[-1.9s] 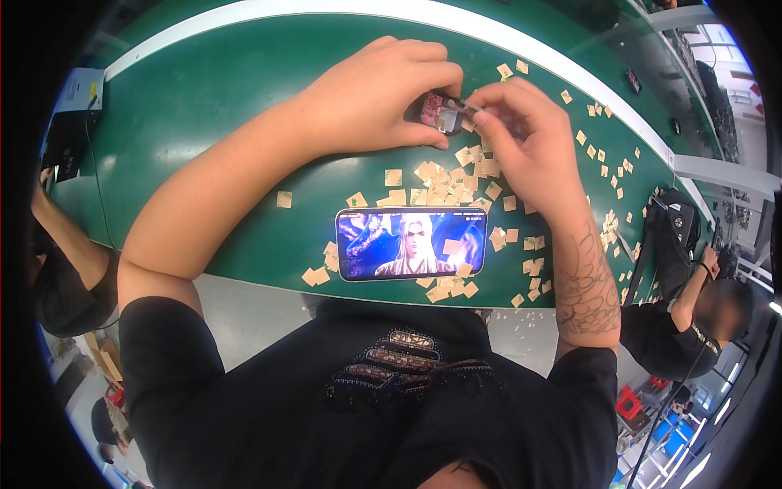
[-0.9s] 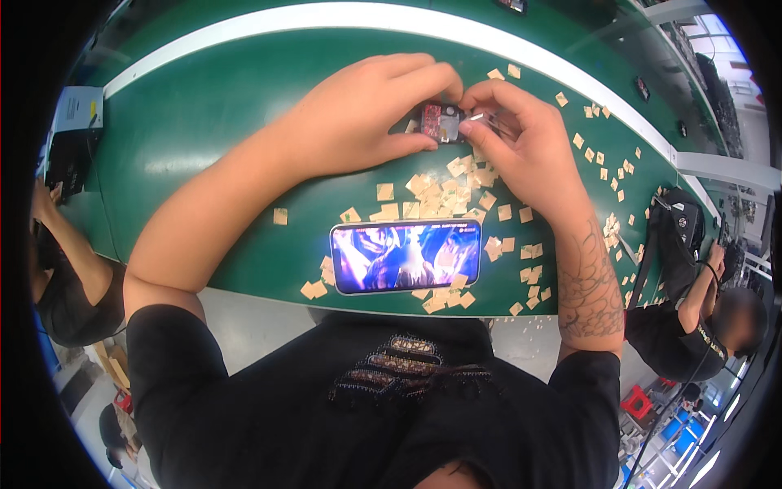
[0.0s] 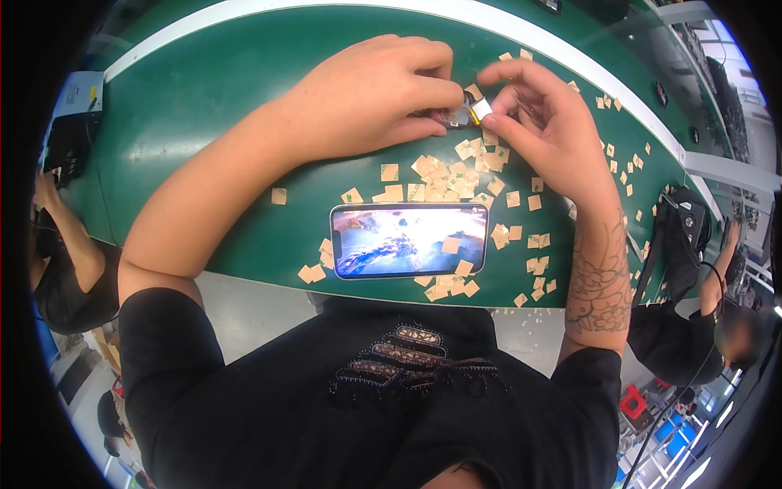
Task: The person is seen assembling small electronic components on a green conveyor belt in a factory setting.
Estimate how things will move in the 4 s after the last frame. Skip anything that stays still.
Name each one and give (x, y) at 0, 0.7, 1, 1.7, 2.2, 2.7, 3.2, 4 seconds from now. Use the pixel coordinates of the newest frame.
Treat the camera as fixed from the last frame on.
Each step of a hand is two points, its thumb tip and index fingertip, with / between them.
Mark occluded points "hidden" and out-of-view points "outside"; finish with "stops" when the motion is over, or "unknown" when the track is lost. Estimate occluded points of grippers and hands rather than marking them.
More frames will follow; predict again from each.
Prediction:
small black electronic casing with red circuit board and battery: (451, 116) (447, 115) (446, 117) (451, 115) (443, 113) (442, 111) (436, 112) (474, 113)
metal tweezers: (535, 112) (552, 95) (532, 102) (505, 112) (510, 108) (503, 108) (496, 95) (531, 89)
left hand: (429, 126)/(442, 109) (425, 125)/(438, 107) (427, 125)/(439, 108) (424, 124)/(439, 108) (430, 124)/(448, 98) (430, 124)/(447, 92) (437, 122)/(458, 92) (444, 122)/(467, 105)
right hand: (486, 123)/(481, 89) (506, 79)/(502, 75) (486, 120)/(485, 101) (476, 110)/(475, 91) (465, 115)/(466, 94) (465, 117)/(469, 96) (463, 107)/(465, 93) (482, 101)/(474, 81)

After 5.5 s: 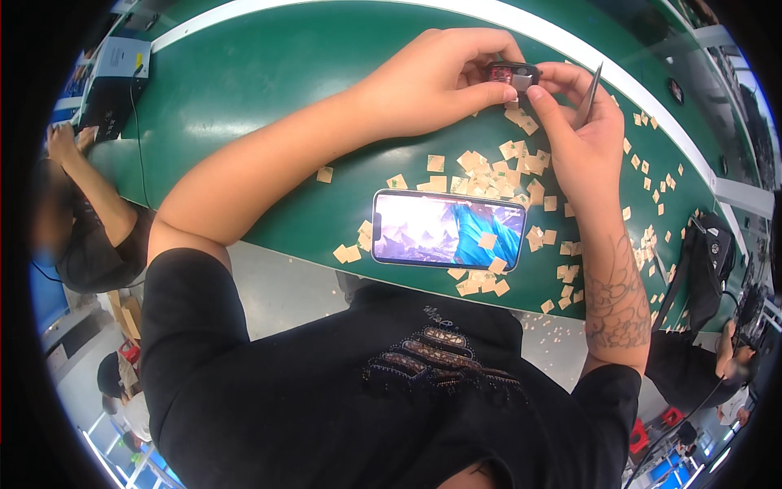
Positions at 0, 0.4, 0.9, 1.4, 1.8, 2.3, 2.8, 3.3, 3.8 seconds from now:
small black electronic casing with red circuit board and battery: (513, 78) (534, 71) outside (612, 13) stops
metal tweezers: (589, 95) (583, 91) (584, 71) (584, 77) (579, 104) (566, 107) (551, 128) (550, 117) (556, 120)
left hand: (510, 94)/(506, 85) (491, 69)/(499, 60) outside outside outside outside outside outside outside
right hand: (526, 91)/(533, 70) (532, 81)/(537, 59) (571, 61)/(548, 57) (582, 70)/(558, 58) (592, 74)/(566, 83) (585, 68)/(559, 80) (558, 89)/(534, 93) (554, 79)/(529, 80) (554, 90)/(527, 83)

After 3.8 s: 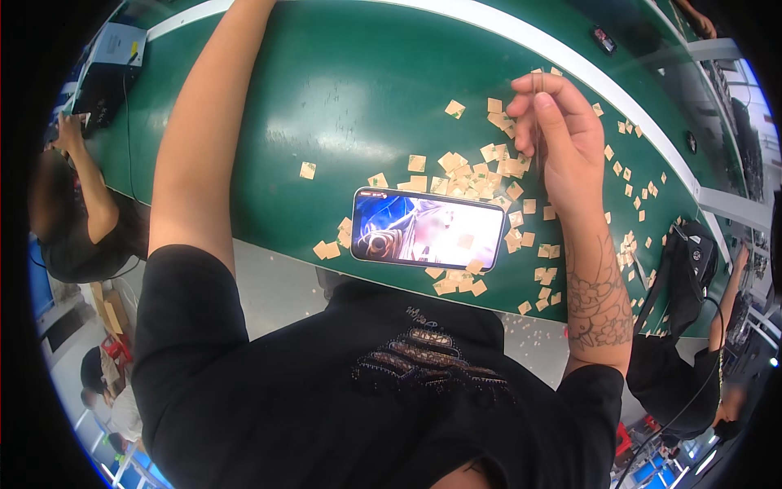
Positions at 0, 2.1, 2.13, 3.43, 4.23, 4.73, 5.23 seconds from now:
small black electronic casing with red circuit board and battery: hidden hidden hidden (474, 91) (479, 99) (482, 105) (474, 107)
metal tweezers: (539, 122) (521, 70) (515, 68) (519, 115) (524, 111) (527, 109) hidden
small tan square of adhesive backing paper: hidden hidden hidden (500, 90) (499, 97) (498, 101) (523, 103)
left hand: outside outside outside (455, 101)/(506, 64) (488, 135)/(517, 110) (465, 121)/(507, 78) (452, 122)/(494, 76)
right hand: (538, 93)/(512, 86) (520, 80)/(501, 70) (519, 80)/(499, 70) (513, 115)/(513, 104) (534, 137)/(530, 126) (526, 114)/(528, 106) (517, 121)/(521, 104)

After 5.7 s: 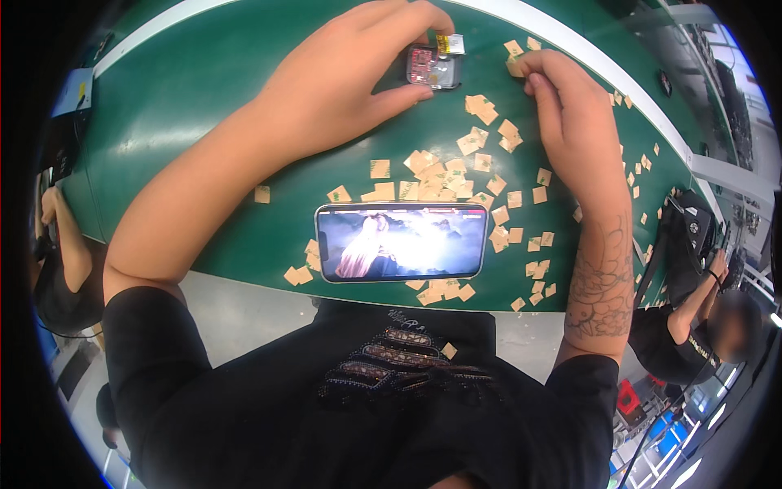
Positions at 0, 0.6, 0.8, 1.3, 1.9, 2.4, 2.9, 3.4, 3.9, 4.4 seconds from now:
small black electronic casing with red circuit board and battery: (431, 68) (445, 92) (447, 91) (452, 95) (446, 102) (452, 110) (451, 111) (448, 108) (445, 102) (441, 105)
metal tweezers: hidden hidden hidden (529, 82) (534, 81) (544, 92) (511, 103) (528, 104) (527, 96) (508, 99)
left hand: (413, 87)/(442, 33) (420, 107)/(459, 50) (422, 108)/(463, 48) (425, 113)/(467, 54) (423, 112)/(448, 80) (428, 116)/(448, 98) (425, 115)/(444, 95) (426, 120)/(449, 90) (423, 120)/(450, 79) (418, 120)/(448, 81)
right hand: (530, 71)/(525, 67) (503, 77)/(509, 64) (522, 70)/(509, 63) (478, 87)/(484, 69) (481, 80)/(482, 72) (494, 110)/(485, 86) (482, 106)/(476, 77) (473, 116)/(472, 86) (473, 113)/(474, 86) (468, 108)/(467, 90)

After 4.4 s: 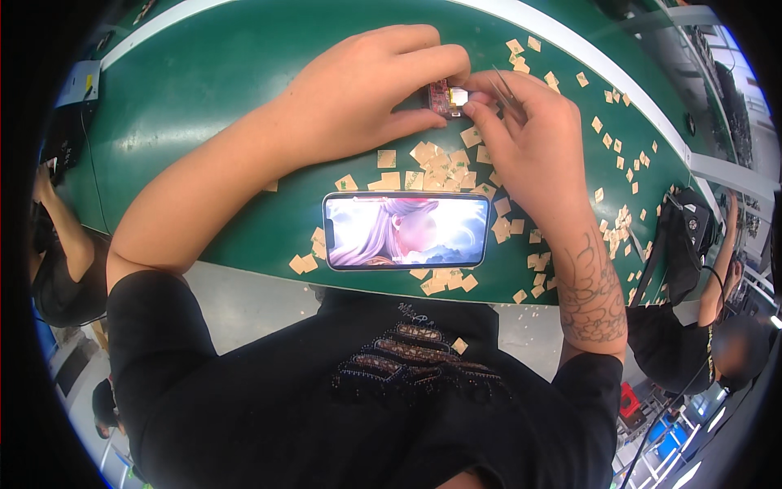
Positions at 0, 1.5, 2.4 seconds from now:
small black electronic casing with red circuit board and battery: (446, 99) (464, 81) outside
metal tweezers: (510, 97) (542, 84) (517, 72)
left hand: (423, 116)/(452, 78) (448, 95)/(466, 57) outside
right hand: (471, 104)/(470, 87) (482, 82)/(482, 60) (524, 72)/(510, 61)

